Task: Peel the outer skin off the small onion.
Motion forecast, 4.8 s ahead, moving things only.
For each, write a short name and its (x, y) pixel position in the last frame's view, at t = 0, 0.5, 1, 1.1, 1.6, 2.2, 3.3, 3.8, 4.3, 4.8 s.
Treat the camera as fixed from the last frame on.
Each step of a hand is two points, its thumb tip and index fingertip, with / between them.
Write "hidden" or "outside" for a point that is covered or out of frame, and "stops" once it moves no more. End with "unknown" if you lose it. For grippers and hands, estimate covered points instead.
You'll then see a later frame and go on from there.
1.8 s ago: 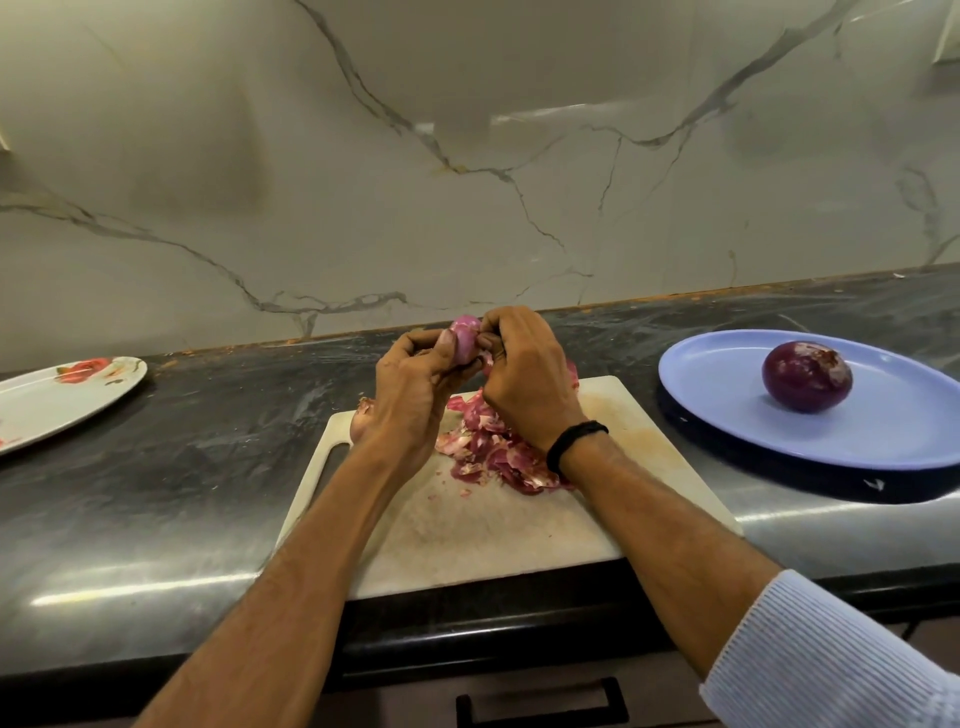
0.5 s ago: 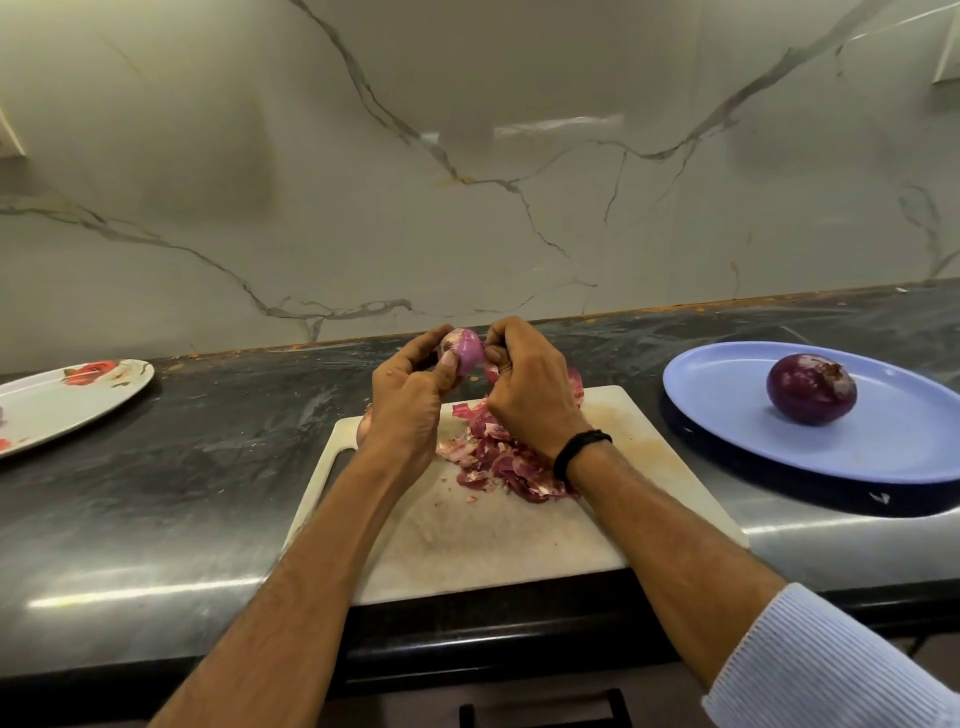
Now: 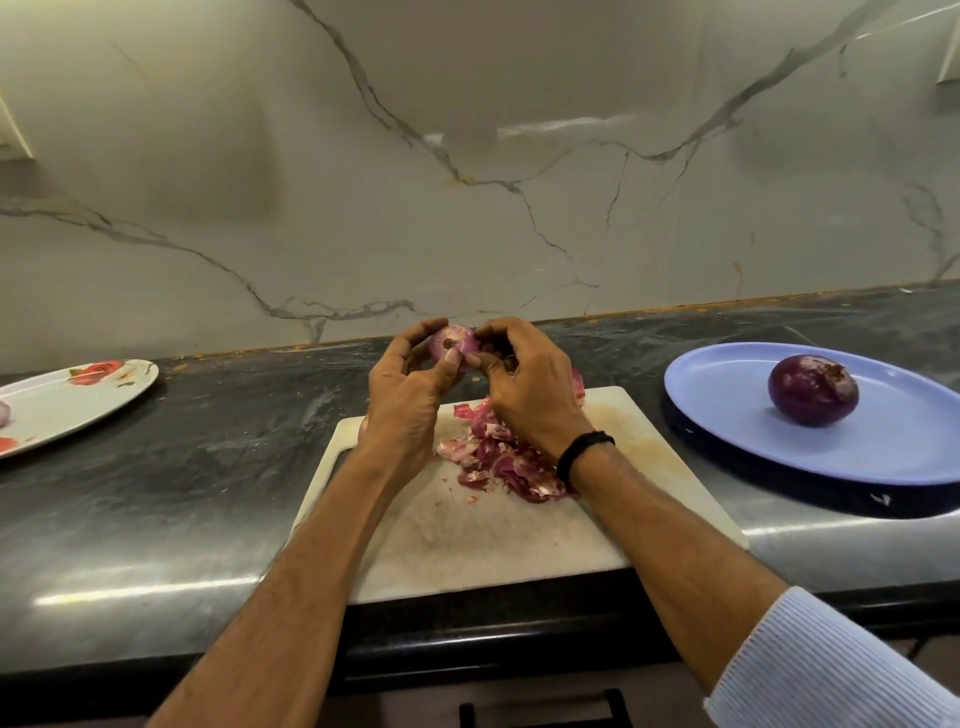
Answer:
small red onion: (453, 347) (458, 352) (423, 341) (434, 340) (450, 346) (468, 362) (452, 353) (450, 360) stops
left hand: (463, 355)/(448, 323) (469, 366)/(456, 329) (422, 339)/(413, 326) (429, 342)/(422, 326) (447, 345)/(441, 327) (467, 361)/(460, 345) (450, 331)/(468, 350) (440, 354)/(467, 349) (425, 345)/(463, 352) (436, 335)/(469, 346)
right hand: (475, 353)/(480, 335) (486, 366)/(485, 361) (487, 370)/(488, 365) (492, 371)/(492, 364) (459, 371)/(476, 337) (476, 378)/(486, 358) (471, 365)/(476, 351) (473, 363)/(473, 344) (474, 363)/(474, 334) (461, 375)/(462, 351)

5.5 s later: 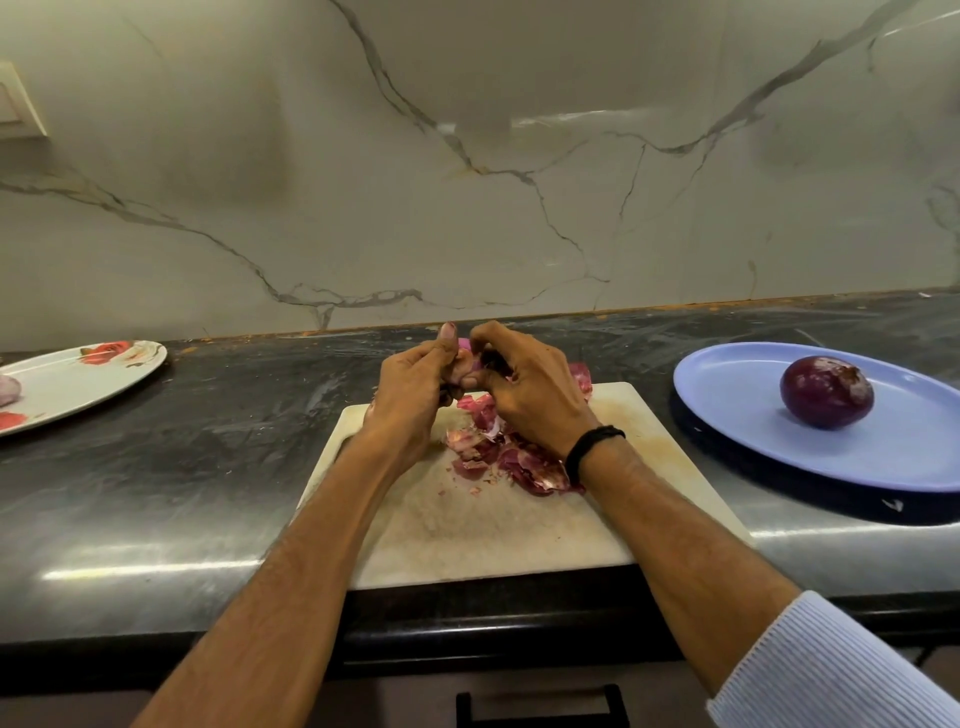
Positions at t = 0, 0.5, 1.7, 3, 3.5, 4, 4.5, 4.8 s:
small red onion: (463, 360) (460, 355) (459, 350) (461, 343) (474, 348) (472, 345) (472, 337) (449, 327)
left hand: (451, 328)/(476, 351) (443, 325)/(474, 346) (434, 333)/(463, 332) (432, 330)/(465, 332) (462, 340)/(473, 329) (470, 341)/(471, 322) (449, 330)/(468, 320) (424, 324)/(448, 320)
right hand: (479, 365)/(478, 355) (476, 368)/(477, 339) (481, 364)/(484, 350) (527, 338)/(520, 334) (509, 335)/(500, 334) (496, 334)/(500, 337) (522, 334)/(514, 333) (548, 316)/(543, 317)

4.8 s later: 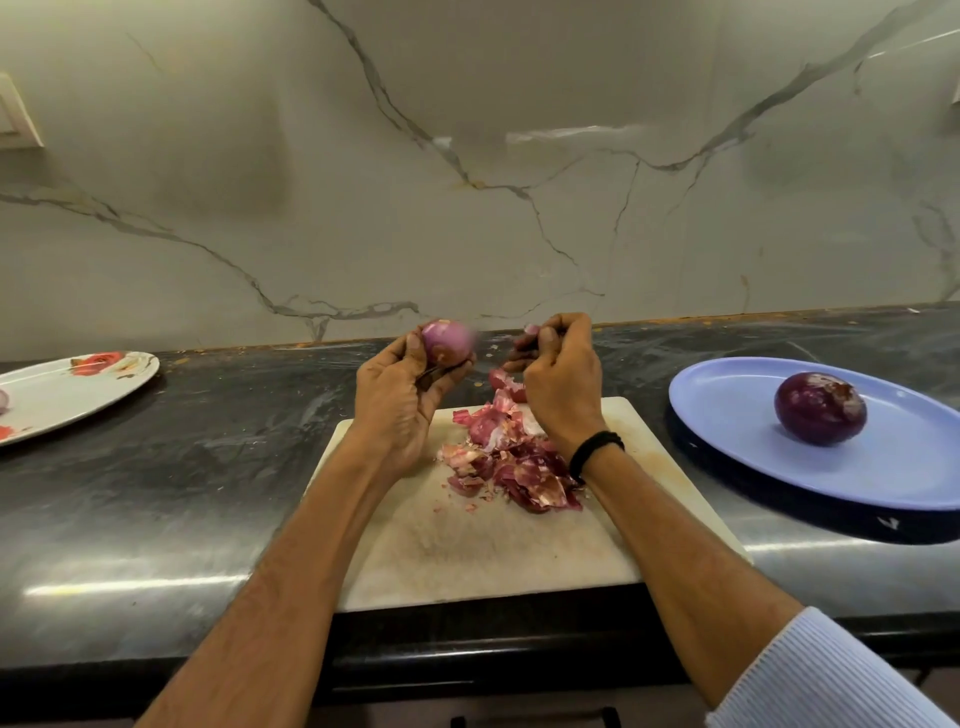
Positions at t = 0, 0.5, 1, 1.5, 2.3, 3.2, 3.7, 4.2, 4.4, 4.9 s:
small red onion: (446, 342) (459, 351) (462, 355) (459, 355) (464, 369) (457, 371) stops
left hand: (421, 339)/(445, 335) (448, 350)/(454, 327) (451, 351)/(454, 325) (449, 347)/(457, 335) (455, 362)/(464, 341) (447, 347)/(472, 358) (448, 350)/(469, 371) (444, 342)/(469, 358) stops
right hand: (545, 332)/(539, 332) (499, 347)/(494, 344) (492, 353)/(490, 343) (491, 352)/(487, 346) (488, 375)/(490, 375) (471, 382)/(468, 358) (474, 384)/(468, 386) (472, 375)/(470, 359) (472, 376)/(469, 351) (473, 381)/(468, 376)

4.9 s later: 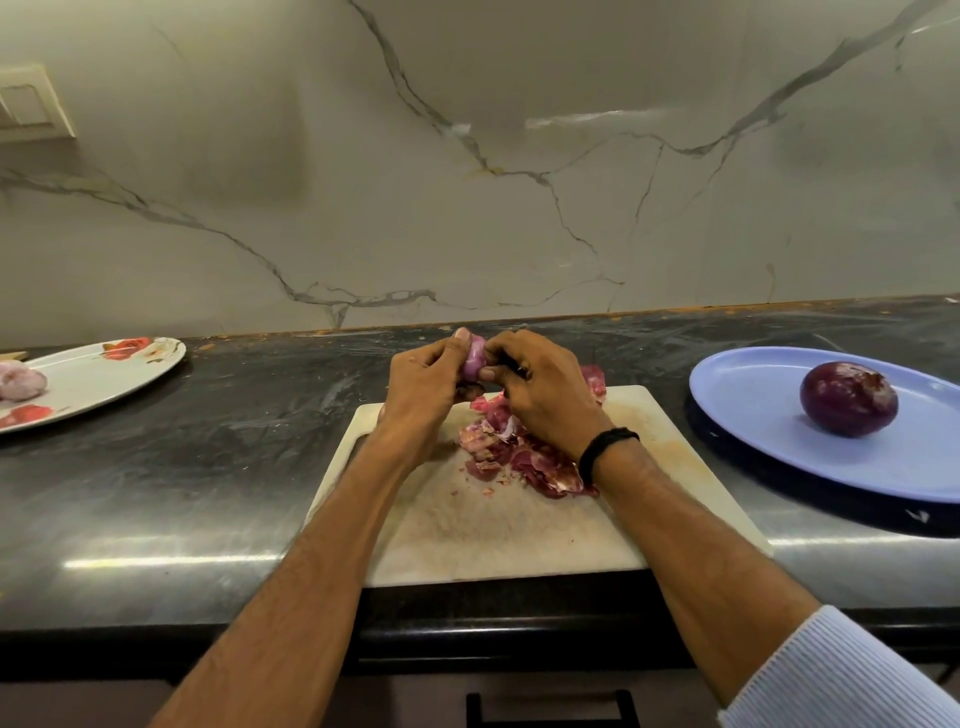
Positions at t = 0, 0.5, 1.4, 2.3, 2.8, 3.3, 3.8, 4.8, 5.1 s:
right hand: (490, 366)/(486, 362) (489, 354)/(492, 344) (527, 347)/(510, 331) (481, 362)/(495, 333) (496, 365)/(496, 362) (476, 365)/(493, 333) (488, 361)/(498, 336) (501, 346)/(498, 333) (501, 347)/(498, 341)

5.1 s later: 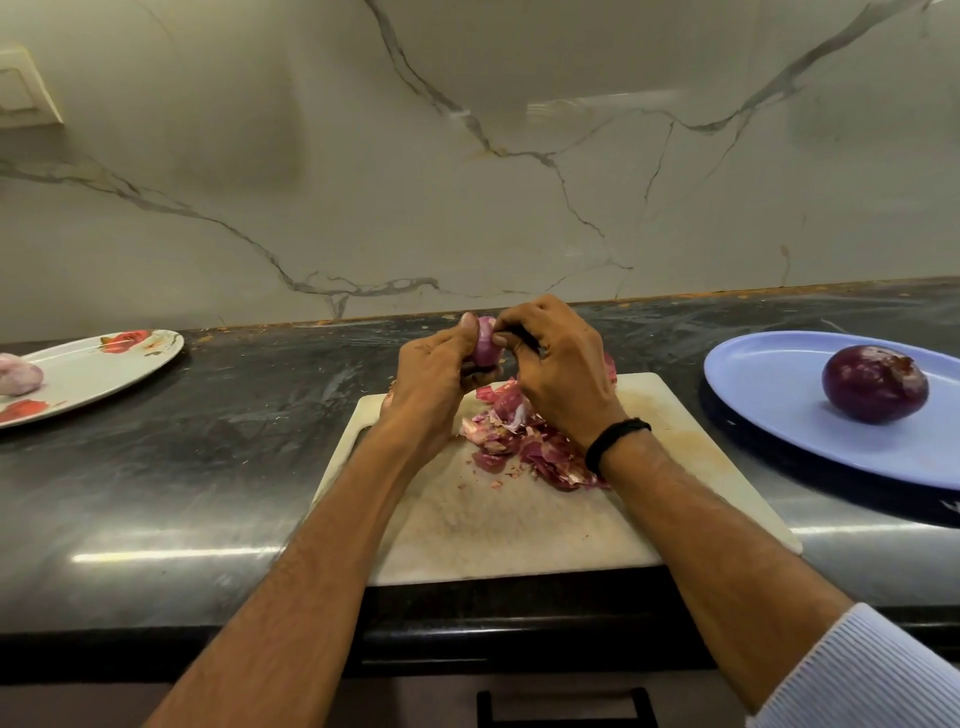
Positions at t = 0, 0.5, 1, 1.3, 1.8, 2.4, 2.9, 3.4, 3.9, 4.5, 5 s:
small red onion: (485, 341) (481, 337) (480, 329) (477, 332) (475, 324) (481, 325) (486, 335) (480, 326) (496, 335) (491, 322) (483, 323)
left hand: (469, 319)/(497, 332) (457, 300)/(494, 339) (461, 296)/(490, 337) (463, 300)/(494, 329) (457, 300)/(485, 321) (471, 313)/(477, 307) (480, 322)/(485, 312) (469, 308)/(481, 305) (483, 317)/(501, 319) (472, 304)/(486, 316) (476, 311)/(491, 314)
right hand: (508, 334)/(505, 328) (469, 371)/(486, 316) (478, 358)/(505, 343) (477, 354)/(494, 311) (484, 345)/(499, 328) (494, 336)/(504, 318) (502, 337)/(501, 325) (513, 320)/(513, 310) (522, 324)/(510, 330) (558, 314)/(545, 307) (494, 321)/(501, 307)

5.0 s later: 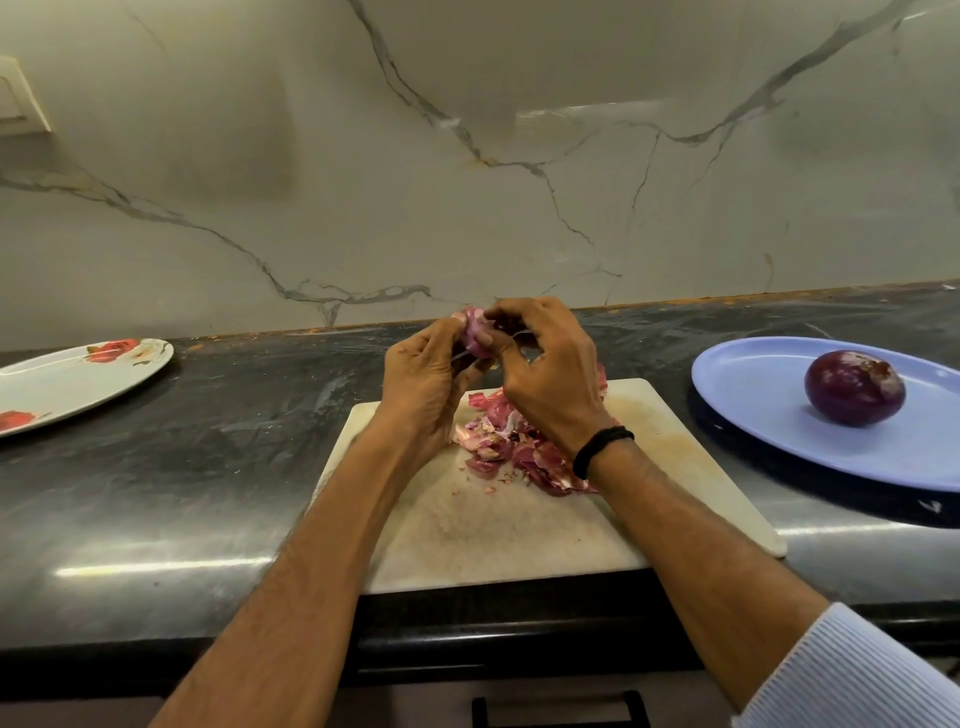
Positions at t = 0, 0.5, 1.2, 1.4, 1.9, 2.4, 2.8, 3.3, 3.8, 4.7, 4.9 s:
small red onion: (475, 332) (477, 337) (473, 334) (481, 341) (487, 338) (496, 332) (483, 326) (477, 336) (473, 333) (482, 337) (489, 342)
left hand: (468, 320)/(484, 322) (471, 317)/(482, 330) (467, 319)/(483, 326) (477, 327)/(489, 327) (509, 372)/(474, 303) (504, 366)/(478, 307) (475, 352)/(458, 294) (456, 324)/(485, 316) (462, 326)/(478, 310) (466, 325)/(488, 315) (474, 329)/(496, 320)
right hand: (487, 329)/(493, 315) (537, 325)/(519, 312) (505, 334)/(500, 326) (512, 341)/(506, 339) (542, 300)/(522, 317) (522, 323)/(514, 319) (497, 343)/(504, 303) (483, 357)/(490, 320) (483, 344)/(497, 325) (502, 332)/(501, 327) (512, 328)/(507, 327)

